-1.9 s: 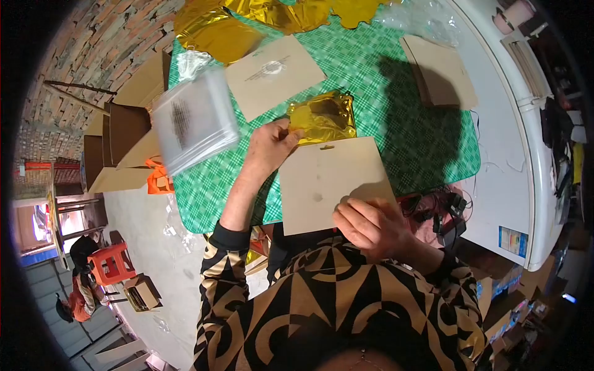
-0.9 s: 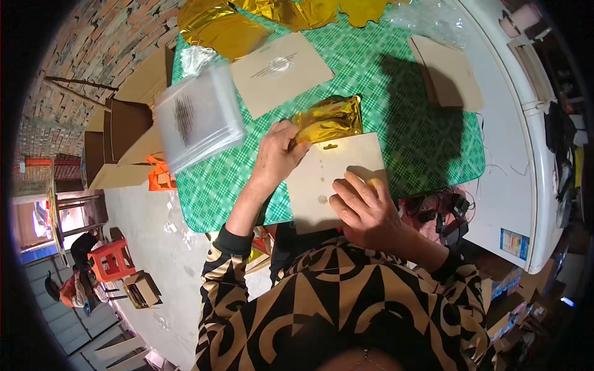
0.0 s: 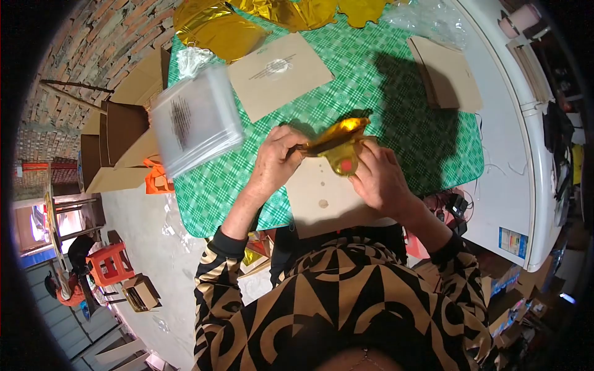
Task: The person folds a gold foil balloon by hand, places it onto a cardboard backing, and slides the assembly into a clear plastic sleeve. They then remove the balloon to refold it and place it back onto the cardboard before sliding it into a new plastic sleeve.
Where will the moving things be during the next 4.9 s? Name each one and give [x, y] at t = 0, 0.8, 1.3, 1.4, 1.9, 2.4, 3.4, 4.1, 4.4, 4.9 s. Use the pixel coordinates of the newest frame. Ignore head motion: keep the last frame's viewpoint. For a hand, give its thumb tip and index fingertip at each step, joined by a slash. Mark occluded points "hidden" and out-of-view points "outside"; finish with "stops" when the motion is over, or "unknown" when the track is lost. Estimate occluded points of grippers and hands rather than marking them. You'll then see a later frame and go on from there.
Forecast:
folded gold foil balloon: [336, 141] [336, 131] [344, 159] [347, 159] [349, 165] [349, 166] [344, 173] [345, 168] [348, 167] [344, 172]
left hand: [300, 154]/[304, 144] [320, 156]/[325, 129] [321, 169]/[349, 147] [319, 171]/[352, 152] [317, 181]/[354, 172] [321, 184]/[351, 178] [342, 157]/[340, 121] [352, 172]/[350, 135] [351, 172]/[351, 135] [339, 159]/[334, 135]
right hand: [354, 178]/[351, 155] [354, 178]/[347, 157] [355, 180]/[351, 161] [354, 180]/[352, 161] [356, 181]/[355, 161] [374, 173]/[374, 155] [351, 193]/[356, 145] [355, 191]/[359, 146] [365, 186]/[369, 141] [354, 191]/[358, 148]

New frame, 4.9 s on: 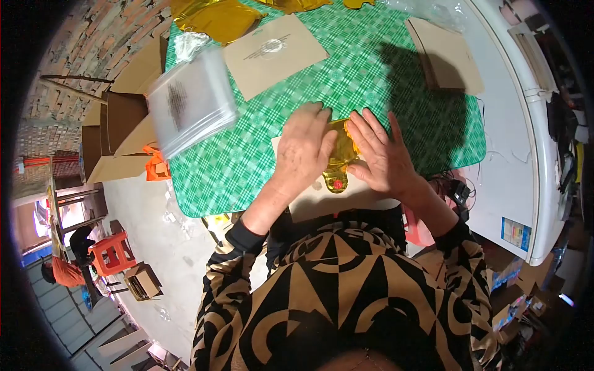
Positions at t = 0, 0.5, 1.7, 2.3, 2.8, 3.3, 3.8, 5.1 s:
folded gold foil balloon: [338, 148] [327, 152] [304, 127] [289, 115] [286, 103] [244, 130] [216, 135] [280, 41]
stained cardboard backing card: [332, 174] [332, 174] [396, 121] [455, 90] [451, 62] [445, 58] stops
plain cardboard backing card: [275, 55] [275, 55] [275, 55] [275, 55] [275, 55] [275, 55] [291, 62] [310, 78]
clear plastic sleeve with printed text: [267, 48] [267, 48] [267, 48] [267, 48] [267, 48] [267, 48] [289, 56] [304, 72]
small coil of white ribbon: [273, 45] [273, 45] [273, 45] [273, 45] [273, 45] [273, 45] [294, 54] [306, 69]
left hand: [333, 134]/[328, 111] [342, 128]/[322, 133] [277, 108]/[286, 111] [259, 101]/[270, 100] [248, 100]/[258, 96] [207, 134]/[220, 131] [183, 148]/[192, 137] [245, 40]/[260, 34]
right hand: [349, 170]/[353, 125] [348, 170]/[353, 123] [449, 139]/[439, 137] [485, 113]/[477, 117] [473, 96]/[461, 93] [368, 88]/[365, 79] [323, 107]/[319, 80] [323, 145]/[323, 118]

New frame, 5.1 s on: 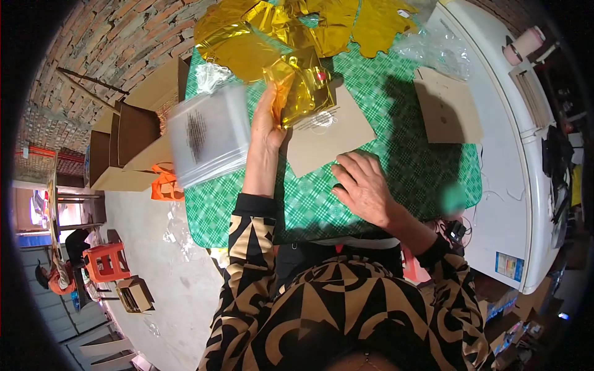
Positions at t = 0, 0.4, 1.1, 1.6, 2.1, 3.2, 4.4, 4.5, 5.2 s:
folded gold foil balloon: [301, 88] [299, 89] [300, 89] [299, 87] [298, 81] [308, 77] [301, 95] [297, 96] [296, 100]
plain cardboard backing card: [327, 128] [326, 128] [326, 127] [327, 127] [322, 136] [329, 152] [327, 154] [330, 152] [342, 148]
clear plastic sleeve with printed text: [321, 122] [321, 122] [319, 121] [320, 120] [314, 129] [320, 144] [321, 146] [325, 144] [339, 144]
small coil of white ribbon: [323, 120] [322, 120] [323, 120] [322, 119] [317, 128] [324, 140] [325, 143] [328, 141] [342, 142]
left hand: [269, 84]/[282, 79] [270, 84]/[282, 79] [273, 84]/[284, 78] [271, 85]/[280, 80] [268, 74]/[281, 70] [283, 71]/[294, 65] [273, 86]/[283, 85] [270, 87]/[279, 87] [276, 90]/[260, 86]
right hand: [334, 192]/[336, 168] [336, 188]/[335, 161] [336, 177]/[329, 150] [334, 184]/[333, 155] [332, 183]/[335, 159] [340, 191]/[331, 163] [334, 196]/[328, 160] [337, 196]/[331, 161] [349, 196]/[348, 159]

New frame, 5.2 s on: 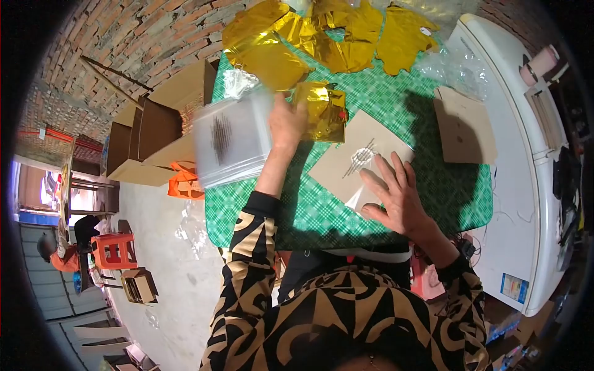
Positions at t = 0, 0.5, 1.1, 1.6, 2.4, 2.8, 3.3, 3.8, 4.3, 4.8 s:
folded gold foil balloon: [320, 112] [325, 113] [307, 112] stops
plain cardboard backing card: [362, 162] [376, 166] [383, 179] [377, 185] [373, 194] [374, 200] [381, 200] [385, 192] [384, 204] [385, 194]
clear plastic sleeve with printed text: [359, 159] [374, 161] [381, 177] [375, 184] [367, 196] [348, 198] [271, 196] [257, 204] stops
small coil of white ribbon: [363, 157] [377, 160] [382, 173] [378, 181] [371, 190] [372, 197] [380, 196] hidden hidden hidden
left hand: [302, 101]/[287, 96] [303, 106]/[296, 99] [338, 175]/[334, 173] [353, 164]/[350, 171] [337, 178]/[329, 184] [315, 184]/[309, 187] [235, 198]/[232, 199] [388, 215]/[392, 190] [341, 185]/[352, 177] [222, 131]/[222, 124]
right hand: [365, 209]/[367, 174] [380, 212]/[382, 176] [384, 229]/[385, 195] [386, 233]/[383, 207] [387, 240]/[381, 216] [390, 249]/[384, 222] [393, 258]/[393, 218] [383, 258]/[387, 217] [401, 239]/[394, 224] [411, 227]/[409, 207]

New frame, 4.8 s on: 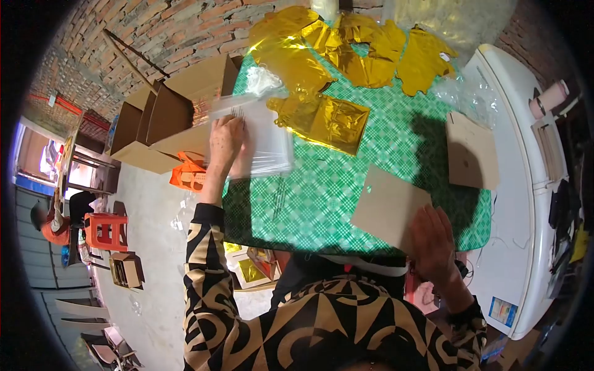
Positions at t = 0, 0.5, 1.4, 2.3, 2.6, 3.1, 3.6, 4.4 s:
folded gold foil balloon: [328, 122] [328, 122] [300, 115] [295, 116] [294, 117] [300, 115] [310, 111] [322, 107]
plain cardboard backing card: [392, 208] [367, 130] [345, 129] stops
left hand: [240, 126]/[241, 119] [277, 115]/[271, 112] [283, 100]/[277, 93] [273, 119]/[268, 111] [271, 113]/[263, 108] [285, 107]/[274, 106] [305, 94]/[308, 95] [338, 117]/[338, 112]
right hand: [414, 240]/[415, 221] [378, 158]/[368, 135] [364, 160]/[348, 143] [334, 125]/[328, 107] [332, 126]/[324, 108] [330, 126]/[322, 108] [330, 127]/[325, 113] [339, 128]/[333, 115]

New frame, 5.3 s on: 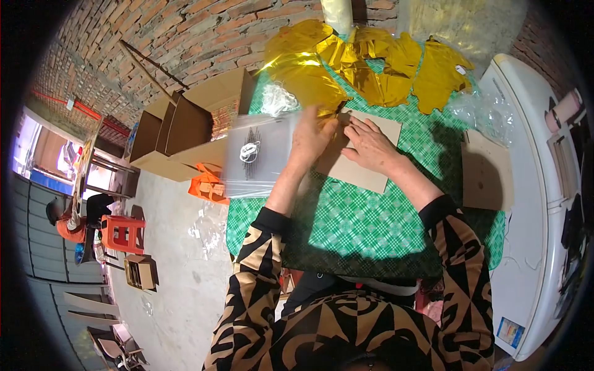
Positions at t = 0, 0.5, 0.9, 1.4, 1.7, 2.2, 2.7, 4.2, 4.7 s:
folded gold foil balloon: [325, 125] [321, 131] [323, 131] [334, 134] [346, 136] [354, 141] stops
left hand: [334, 122]/[323, 106] [307, 99]/[311, 119] [324, 106]/[320, 112] [323, 126]/[330, 122] [333, 131]/[337, 121] [343, 134]/[343, 121] [344, 134]/[345, 120] [352, 154]/[348, 124] [356, 163]/[345, 133]
right hand: [345, 153]/[347, 131] [345, 151]/[345, 129] [346, 152]/[346, 130] [347, 153]/[344, 126] [352, 145]/[345, 126] [385, 129]/[376, 121] [353, 161]/[353, 131] [355, 161]/[355, 131] [356, 142]/[354, 120]

